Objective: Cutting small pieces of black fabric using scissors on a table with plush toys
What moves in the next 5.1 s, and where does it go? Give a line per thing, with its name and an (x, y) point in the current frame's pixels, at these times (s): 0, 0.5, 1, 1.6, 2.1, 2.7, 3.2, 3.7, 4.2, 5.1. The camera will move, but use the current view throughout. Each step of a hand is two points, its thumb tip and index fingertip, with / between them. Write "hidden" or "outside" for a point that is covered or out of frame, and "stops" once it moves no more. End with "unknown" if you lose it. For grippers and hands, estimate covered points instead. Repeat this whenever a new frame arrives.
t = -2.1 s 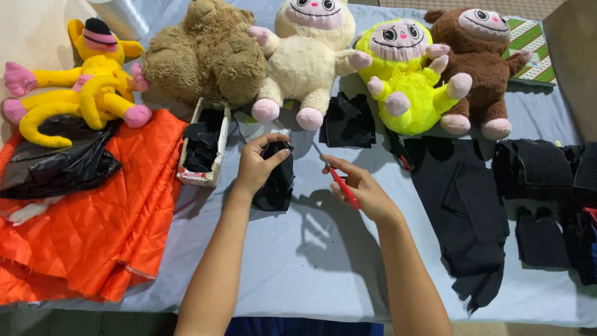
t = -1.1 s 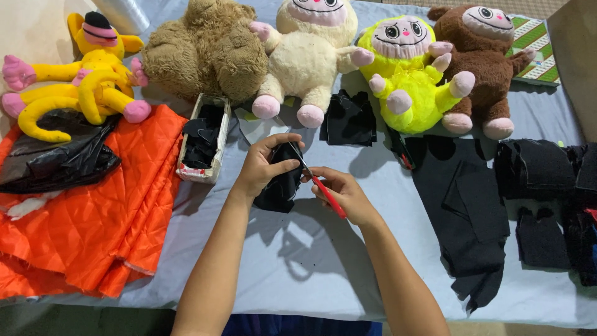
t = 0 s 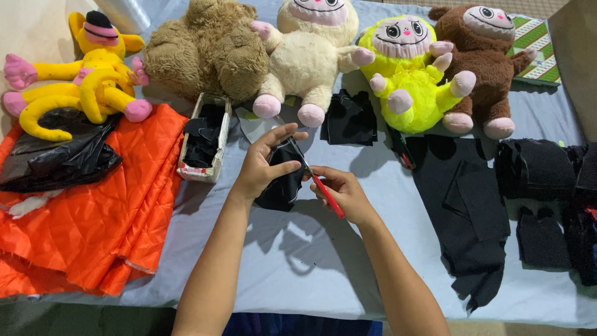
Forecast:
red-handled scissors: (318, 183) (318, 183) (318, 183) (341, 167) (345, 174) (338, 176) (382, 161) (336, 182) (334, 184) (361, 166)
small black fabric piece with white outline: (282, 178) (281, 177) (280, 178) (279, 178) (317, 200) (310, 198) (289, 200) (305, 204) (305, 201) (317, 163)
left hand: (302, 167)/(296, 125) (299, 169)/(293, 125) (298, 169)/(292, 123) (293, 168)/(286, 119) (335, 197)/(321, 126) (322, 187)/(316, 130) (311, 187)/(317, 159) (321, 192)/(321, 143) (320, 191)/(319, 144) (273, 135)/(297, 132)
right hand: (310, 184)/(303, 171) (310, 188)/(304, 172) (310, 188)/(304, 172) (340, 165)/(326, 158) (330, 172)/(334, 164) (323, 178)/(328, 166) (362, 159)/(374, 147) (319, 182)/(329, 169) (320, 185)/(328, 170) (345, 169)/(352, 155)

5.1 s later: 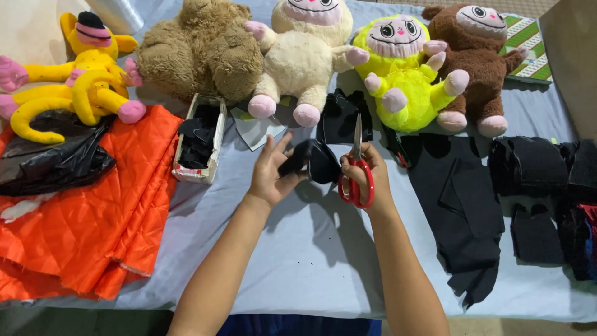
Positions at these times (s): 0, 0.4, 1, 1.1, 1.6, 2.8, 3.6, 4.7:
red-handled scissors: (357, 166) (343, 174) (360, 169) (356, 169) (348, 166) (336, 172) (328, 188) (312, 187)
small black fabric piece with white outline: (313, 163) (310, 176) (335, 169) (332, 173) (319, 168) (304, 168) (277, 141) (278, 141)
left hand: (270, 136)/(293, 133) (306, 183)/(321, 143) (315, 160)/(307, 149) (323, 174)/(304, 146) (310, 157)/(320, 142) (301, 153)/(308, 140) (290, 140)/(275, 110) (292, 150)/(275, 110)
right hand: (342, 169)/(349, 155) (331, 179)/(335, 164) (346, 159)/(349, 155) (341, 160)/(346, 156) (333, 163)/(343, 154) (319, 176)/(324, 167) (321, 183)/(306, 186) (303, 191)/(294, 190)

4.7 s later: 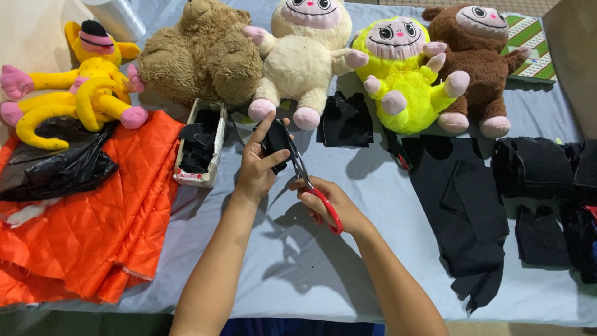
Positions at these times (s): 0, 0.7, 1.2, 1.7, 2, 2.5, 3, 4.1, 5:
red-handled scissors: (311, 189) (314, 186) (313, 186) (314, 186) (315, 185) (314, 185) (314, 185) (322, 185) (322, 184)
small black fabric piece with white outline: (276, 144) (279, 145) (282, 147) (283, 147) (281, 146) (280, 146) (281, 146) (294, 156) (293, 155)
left hand: (291, 152)/(273, 113) (295, 156)/(274, 113) (301, 164)/(279, 114) (302, 166)/(280, 114) (301, 165)/(278, 113) (300, 163)/(277, 112) (300, 162)/(277, 112) (312, 177)/(294, 117) (315, 178)/(292, 118)
right hand: (301, 193)/(292, 192) (300, 187)/(293, 183) (300, 188)/(295, 185) (299, 189)/(297, 187) (299, 188)/(296, 186) (298, 187)/(297, 185) (298, 187)/(298, 187) (309, 180)/(310, 198) (307, 181)/(311, 198)

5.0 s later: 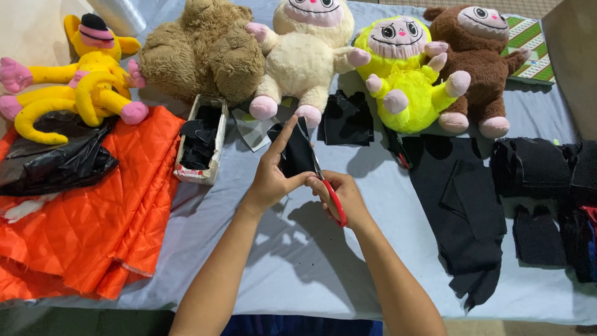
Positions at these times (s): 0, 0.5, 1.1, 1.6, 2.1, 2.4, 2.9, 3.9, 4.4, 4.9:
red-handled scissors: (324, 182) (327, 181) (350, 167) (347, 168) (344, 168) (350, 164) (344, 176) (332, 184) (333, 180) (333, 178)
small black fabric piece with white outline: (296, 153) (292, 151) (314, 170) (312, 168) (311, 172) (307, 171) (293, 147) (291, 142) (303, 153) (303, 152)
left hand: (318, 176)/(295, 115) (312, 171)/(289, 112) (325, 195)/(330, 148) (327, 172)/(334, 155) (309, 160)/(323, 153) (307, 160)/(319, 154) (302, 142)/(294, 115) (306, 157)/(292, 111) (315, 164)/(310, 118) (317, 164)/(311, 117)
right hand: (309, 179)/(313, 196) (309, 175)/(312, 192) (332, 164)/(329, 157) (329, 162)/(329, 163) (324, 164)/(326, 163) (336, 158)/(331, 161) (330, 174)/(321, 173) (321, 181)/(312, 191) (318, 175)/(312, 187) (316, 174)/(312, 183)

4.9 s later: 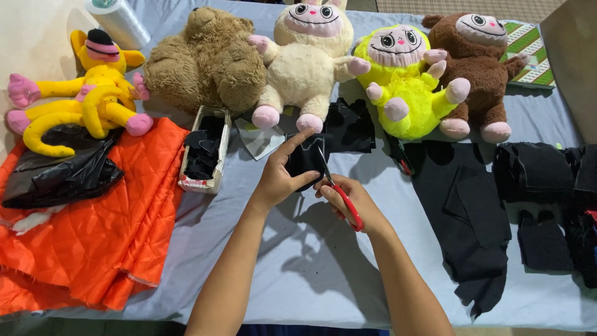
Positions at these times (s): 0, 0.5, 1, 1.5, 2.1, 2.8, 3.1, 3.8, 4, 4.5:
red-handled scissors: (336, 188) (336, 187) (338, 186) (340, 187) (342, 187) (342, 185) (345, 185) (345, 185) (344, 186) (360, 185)
small black fabric piece with white outline: (306, 161) (307, 161) (308, 160) (307, 160) (313, 164) (313, 163) (318, 167) (316, 164) (309, 166) (288, 163)
left hand: (319, 173)/(313, 127) (320, 172)/(310, 127) (320, 171)/(307, 125) (323, 173)/(308, 126) (328, 178)/(315, 127) (329, 177)/(312, 126) (335, 183)/(320, 131) (329, 183)/(315, 129) (324, 186)/(315, 129) (292, 184)/(290, 127)
right hand: (319, 184)/(315, 193) (323, 185)/(321, 196) (322, 184)/(323, 194) (326, 181)/(321, 194) (328, 181)/(326, 195) (327, 178)/(326, 193) (330, 178)/(328, 193) (330, 177)/(329, 192) (328, 179)/(328, 195) (343, 181)/(335, 190)

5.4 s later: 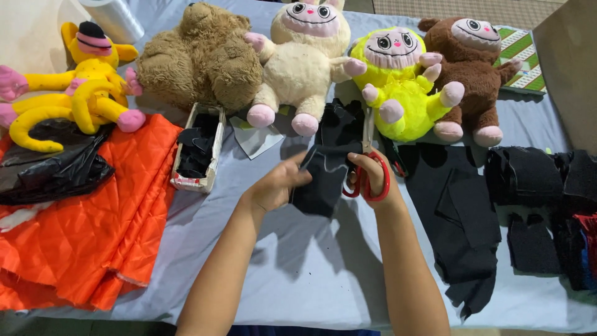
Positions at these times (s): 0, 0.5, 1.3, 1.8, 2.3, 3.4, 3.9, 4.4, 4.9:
red-handled scissors: (368, 161) (369, 171) (365, 167) (357, 166) (348, 171) (319, 186) (321, 186) stops
small black fabric piece with white outline: (323, 179) (350, 154) (317, 165) (316, 165) (296, 156) (279, 148) (284, 151) (280, 150) (275, 146)
left hand: (313, 177)/(325, 156) (290, 146)/(324, 188) (285, 141)/(313, 143) (303, 154)/(313, 147) (299, 148)/(292, 130) (292, 153)/(281, 118) (295, 161)/(284, 122) (292, 161)/(281, 121) (288, 158)/(275, 118)
right hand: (351, 158)/(350, 158) (351, 165)/(347, 169) (350, 155)/(349, 160) (341, 157)/(339, 163) (343, 158)/(329, 176) (310, 185)/(299, 198) (309, 180)/(301, 196) (306, 182)/(304, 200) (307, 185)/(311, 204)

